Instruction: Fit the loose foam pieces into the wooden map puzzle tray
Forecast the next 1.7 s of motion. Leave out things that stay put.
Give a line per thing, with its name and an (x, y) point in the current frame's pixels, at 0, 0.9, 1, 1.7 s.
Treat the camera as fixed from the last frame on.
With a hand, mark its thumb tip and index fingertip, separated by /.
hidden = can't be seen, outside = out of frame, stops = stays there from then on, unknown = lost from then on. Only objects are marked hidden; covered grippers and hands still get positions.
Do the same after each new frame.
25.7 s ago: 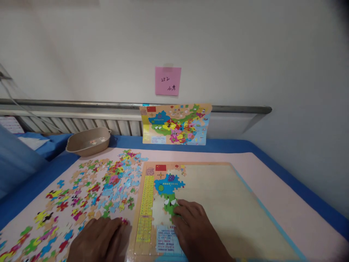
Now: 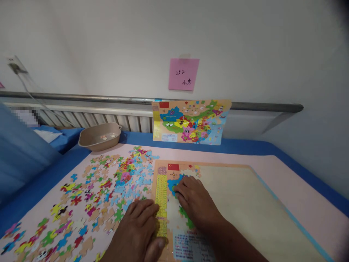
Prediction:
right hand: (177, 193)/(174, 195) (176, 193)/(170, 190) (176, 193)/(170, 189) (172, 195)/(174, 202)

